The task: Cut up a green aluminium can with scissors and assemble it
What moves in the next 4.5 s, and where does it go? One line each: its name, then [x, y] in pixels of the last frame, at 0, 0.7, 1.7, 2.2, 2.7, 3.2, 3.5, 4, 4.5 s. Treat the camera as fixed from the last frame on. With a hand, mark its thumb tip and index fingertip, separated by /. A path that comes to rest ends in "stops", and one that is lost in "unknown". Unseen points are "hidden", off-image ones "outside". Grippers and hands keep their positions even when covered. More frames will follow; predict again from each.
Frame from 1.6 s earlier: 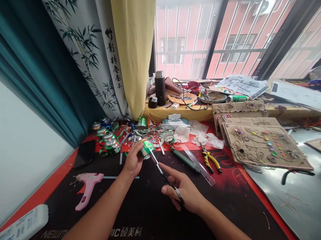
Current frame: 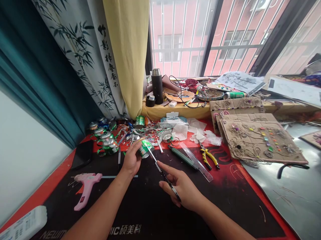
green aluminium can piece: [145, 148] [145, 148] [145, 144] [143, 142] [143, 143] stops

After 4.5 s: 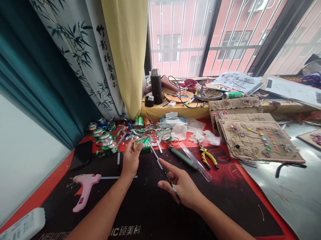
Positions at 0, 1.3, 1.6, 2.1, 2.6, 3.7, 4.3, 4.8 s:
green aluminium can piece: [142, 145] [143, 146] [144, 147] [144, 146] [145, 147] [158, 157] stops
black-handled scissors: [164, 171] [164, 171] [164, 170] [164, 170] [164, 170] [174, 163] [174, 164] [173, 166]
left hand: [141, 142]/[140, 140] [143, 143]/[143, 141] [143, 143]/[143, 142] [144, 144]/[143, 142] [145, 144]/[144, 142] [155, 150]/[156, 151] [161, 155]/[159, 154] [157, 151]/[157, 153]
right hand: [156, 183]/[158, 159] [156, 181]/[158, 159] [156, 182]/[158, 159] [157, 181]/[159, 158] [157, 182]/[159, 158] [167, 163]/[170, 150] [165, 165]/[168, 151] [164, 166]/[168, 151]

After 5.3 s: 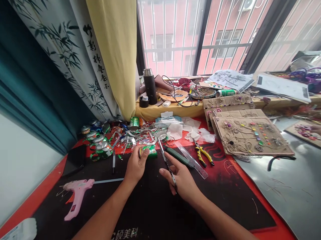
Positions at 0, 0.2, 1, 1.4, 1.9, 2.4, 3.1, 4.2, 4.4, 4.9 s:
green aluminium can piece: [148, 151] [145, 149] [137, 144] [139, 144] [142, 146] stops
black-handled scissors: [168, 165] [166, 165] [160, 171] stops
left hand: [147, 148]/[146, 148] [144, 146]/[142, 143] [137, 143]/[134, 136] [141, 145]/[135, 136] [144, 148]/[139, 138] [145, 149]/[140, 141] [147, 150]/[141, 142] [143, 146]/[143, 143] [143, 147]/[143, 142] [143, 147]/[143, 140]
right hand: [158, 167]/[163, 152] [158, 169]/[162, 152] [150, 186]/[154, 158] [151, 187]/[155, 158] [152, 187]/[156, 158] [153, 185]/[157, 158] [152, 183]/[157, 159] [154, 183]/[156, 159] stops

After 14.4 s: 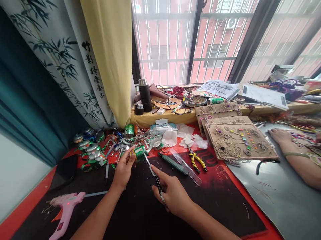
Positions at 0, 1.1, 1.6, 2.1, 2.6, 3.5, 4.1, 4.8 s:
left hand: [135, 153]/[135, 146] [137, 152]/[135, 148] [137, 152]/[136, 150] [139, 153]/[135, 148] [139, 153]/[135, 149] [140, 154]/[136, 149] [137, 153]/[137, 146] [141, 157]/[138, 147]

